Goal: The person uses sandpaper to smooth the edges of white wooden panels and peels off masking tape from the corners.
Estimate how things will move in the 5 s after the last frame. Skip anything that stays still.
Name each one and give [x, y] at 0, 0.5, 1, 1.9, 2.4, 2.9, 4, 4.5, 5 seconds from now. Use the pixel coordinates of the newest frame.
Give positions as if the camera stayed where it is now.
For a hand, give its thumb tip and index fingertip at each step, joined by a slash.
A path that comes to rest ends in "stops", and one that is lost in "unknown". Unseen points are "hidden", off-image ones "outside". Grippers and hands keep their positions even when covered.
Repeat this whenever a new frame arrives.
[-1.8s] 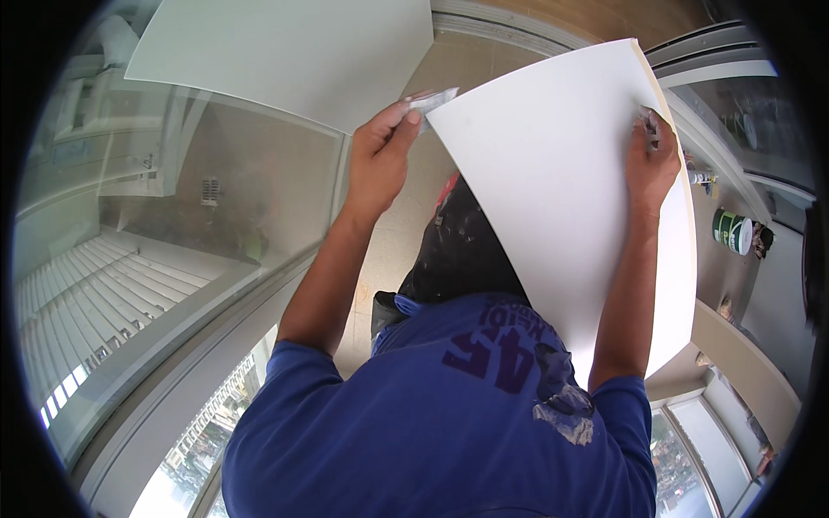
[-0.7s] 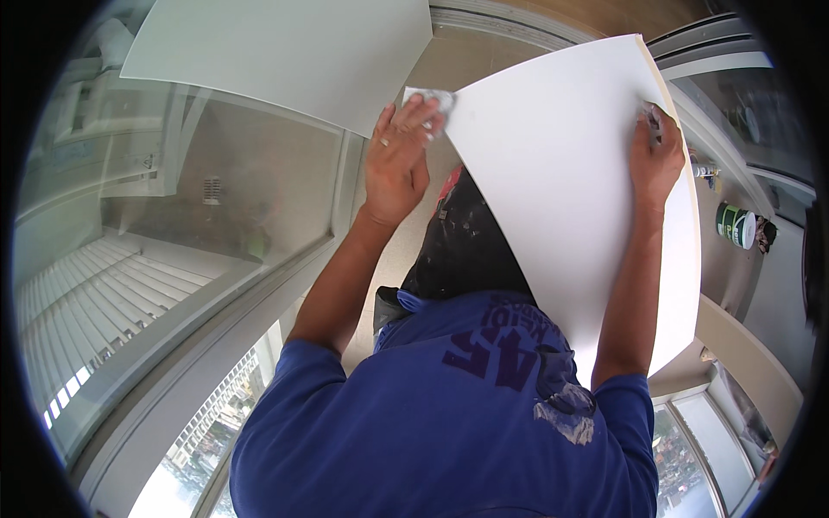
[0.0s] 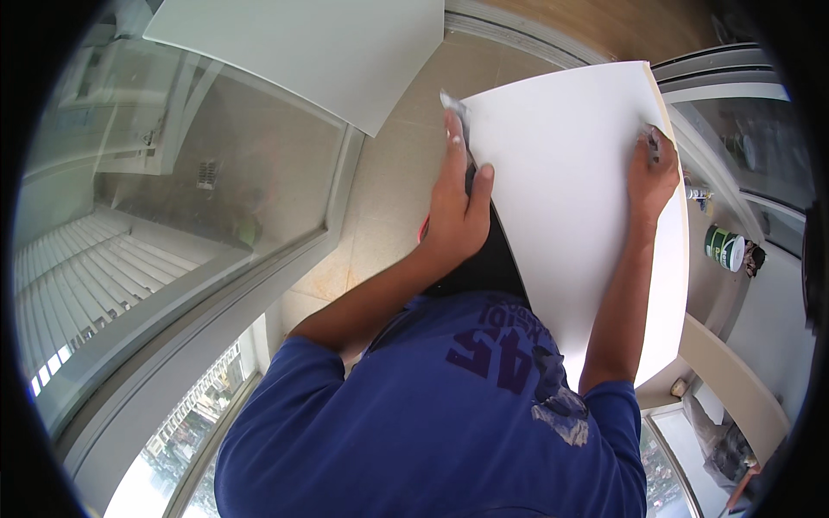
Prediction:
white wooden panel: [583, 201] [577, 203] [563, 191] [571, 169] [577, 176] [578, 174] [576, 168] [574, 166] hidden
folded gray sandpaper: [455, 111] [439, 117] [368, 180] [370, 355] [350, 347] [352, 340] hidden hidden hidden
folded gray sandpaper: [653, 145] [633, 136] [417, 169] [434, 120] [439, 121] [440, 120] [441, 119] [440, 118] hidden
left hand: [487, 180]/[458, 128] [439, 118]/[436, 105] [381, 197]/[377, 188] [376, 346]/[369, 347] [365, 341]/[359, 342] [377, 351]/[362, 338] [381, 360]/[359, 338] stops
right hand: [645, 139]/[650, 127] [620, 131]/[628, 117] [419, 174]/[416, 150] [435, 125]/[432, 106] stops

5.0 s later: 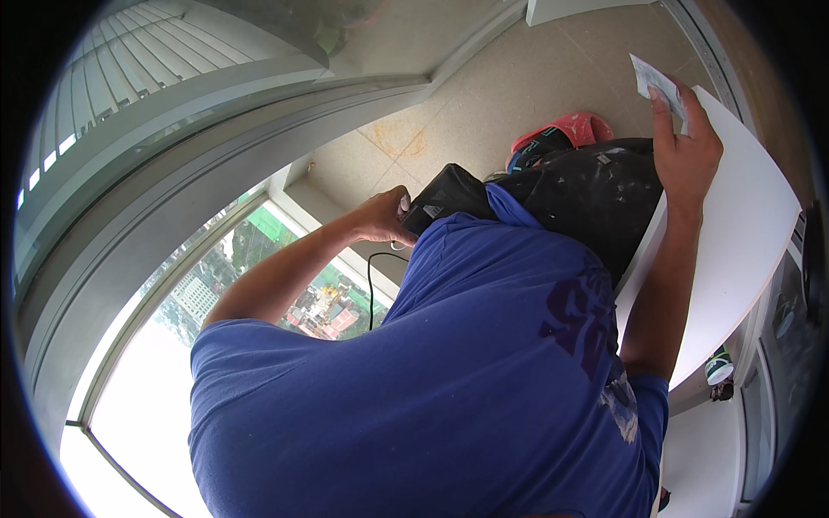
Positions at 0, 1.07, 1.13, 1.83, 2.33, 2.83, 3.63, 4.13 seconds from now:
white wooden panel: hidden [736, 276] [736, 276] [724, 300] [699, 337] [712, 370] [711, 307] [707, 313]
folded gray sandpaper: hidden [678, 107] [686, 113] [709, 306] [719, 310] [742, 259] [736, 329] [739, 315]
left hand: [417, 247]/[404, 208] [401, 228]/[402, 195] [405, 220]/[407, 186] [671, 54]/[667, 42] [641, 87]/[647, 66] [674, 134]/[686, 109] [668, 187]/[677, 159] [724, 160]/[714, 151]

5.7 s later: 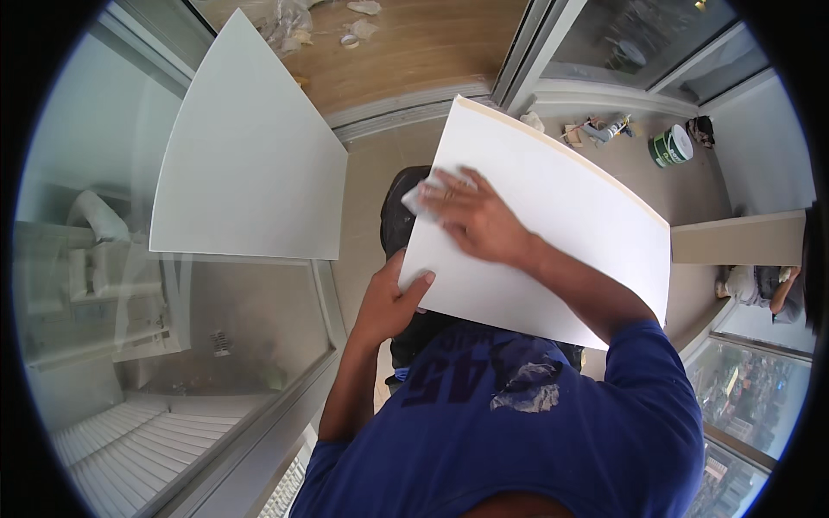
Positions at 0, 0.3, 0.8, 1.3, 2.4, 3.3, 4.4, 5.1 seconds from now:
white wooden panel: [538, 227] [542, 243] [540, 230] [544, 230] [538, 233] [529, 232] [524, 236] [537, 229]
folded gray sandpaper: [418, 198] [454, 111] [428, 144] [423, 171] [418, 235] [421, 244] [436, 157] [439, 128]
left hand: [432, 272]/[427, 253] [436, 280]/[429, 261] [437, 284]/[430, 269] [440, 287]/[429, 268] [444, 290]/[437, 273] [452, 324]/[438, 278] [450, 314]/[443, 282] [454, 315]/[448, 283]
right hand: [450, 207]/[428, 191] [467, 132]/[452, 117] [442, 158]/[432, 143] [440, 181]/[427, 166] [449, 251]/[427, 239] [458, 258]/[429, 245] [463, 170]/[443, 161] [452, 141]/[442, 128]

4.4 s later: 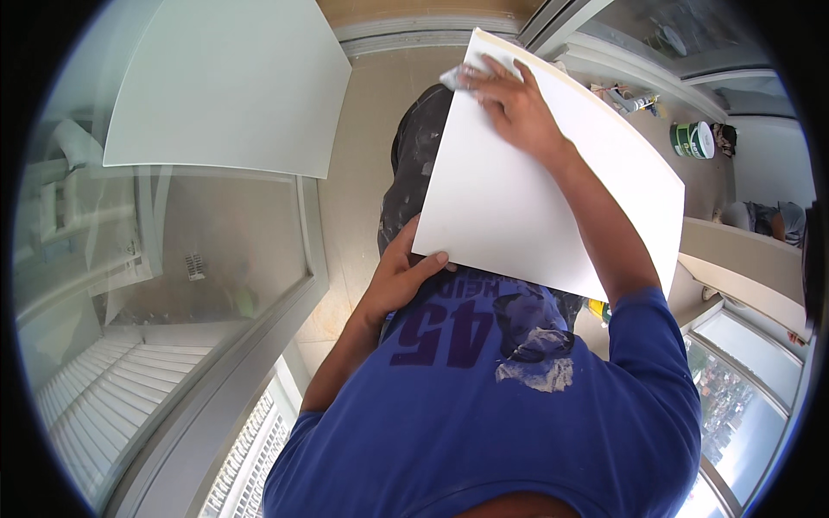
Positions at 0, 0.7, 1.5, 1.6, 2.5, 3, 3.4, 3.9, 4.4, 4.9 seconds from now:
white wooden panel: [544, 181] [558, 177] [562, 166] [561, 169] [575, 184] [574, 192] [564, 189] [564, 183] [575, 210] [584, 205]
folded gray sandpaper: [456, 78] [463, 49] [424, 150] [417, 172] [445, 77] [615, 156] [629, 229] [640, 236] [681, 257] [650, 102]
left hand: [449, 253]/[443, 215] [452, 254]/[449, 217] [446, 255]/[443, 219] [445, 256]/[441, 220] [447, 257]/[443, 216] [425, 149]/[421, 126] [458, 30]/[450, 38] [437, 38]/[432, 41] [433, 65]/[427, 51] [439, 70]/[436, 55]
right hand: [485, 97]/[463, 83] [477, 65]/[467, 49] [454, 177]/[431, 155] [449, 187]/[426, 168] [468, 100]/[452, 83] [619, 174]/[622, 162] [635, 243]/[634, 236] [642, 249]/[643, 240] [690, 267]/[689, 262] [667, 110]/[668, 106]

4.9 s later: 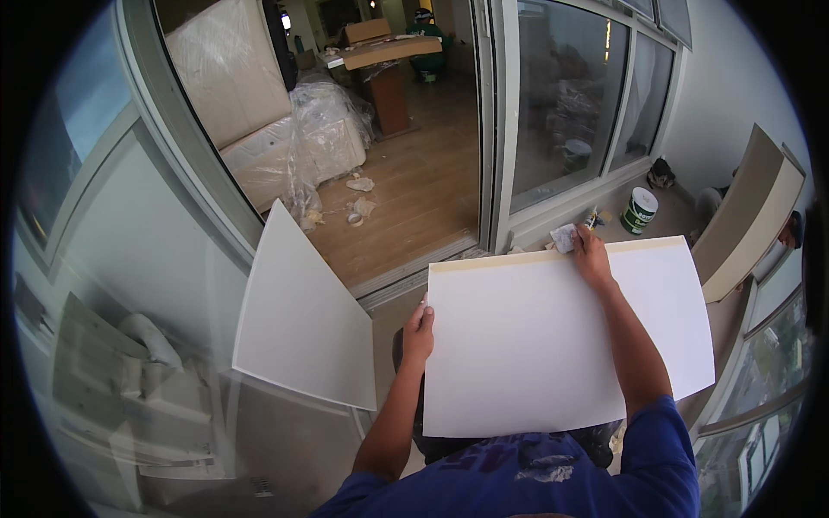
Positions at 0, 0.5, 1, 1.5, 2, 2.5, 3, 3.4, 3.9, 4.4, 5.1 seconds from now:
white wooden panel: [563, 343] [568, 343] [562, 344] [556, 339] [556, 339] [549, 334] [555, 344] [541, 341] [543, 344] stops
folded gray sandpaper: hidden hidden hidden hidden hidden hidden [416, 315] [438, 330] [428, 322] [432, 282] [419, 278]
folded gray sandpaper: [565, 238] [567, 242] [567, 240] [562, 239] [547, 253] [485, 287] [488, 271] [501, 273] stops
left hand: [430, 307]/[425, 296] [438, 378]/[439, 368] [444, 434]/[447, 427] [439, 428]/[441, 425] [439, 353]/[431, 346] [452, 325]/[436, 309] [420, 315]/[417, 303] [440, 333]/[437, 319] [430, 329]/[420, 315] [436, 289]/[430, 277] [420, 287]/[418, 272]
right hand: [576, 232]/[577, 228] [573, 236]/[573, 232] [575, 233]/[574, 225] [570, 233]/[571, 226] [554, 250]/[551, 243] [491, 281]/[487, 284] [484, 275]/[485, 264] [495, 274]/[500, 271] stops

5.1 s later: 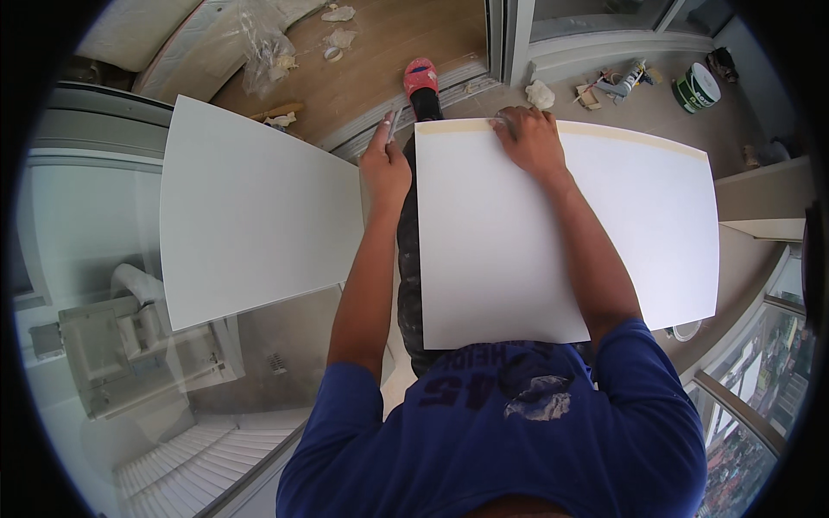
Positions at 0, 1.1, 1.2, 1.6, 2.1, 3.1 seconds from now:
white wooden panel: [557, 233] [577, 230] [585, 231] [615, 217] [597, 224] [598, 222]
folded gray sandpaper: [391, 127] [450, 182] [448, 171] [430, 174] [422, 176] [417, 179]
folded gray sandpaper: [503, 122] [427, 124] [432, 120] hidden hidden hidden
beige masking tape strip: [573, 128] [574, 125] [585, 124] [613, 132] [607, 129] [619, 129]
left hand: [392, 139]/[390, 118] [450, 186]/[445, 171] [446, 178]/[442, 166] [423, 176]/[423, 171] [418, 175]/[415, 170] [410, 179]/[400, 168]
right hand: [497, 124]/[504, 116] [413, 134]/[415, 123] [420, 128]/[421, 120] [415, 135]/[411, 121] [412, 137]/[410, 122] [402, 135]/[404, 128]

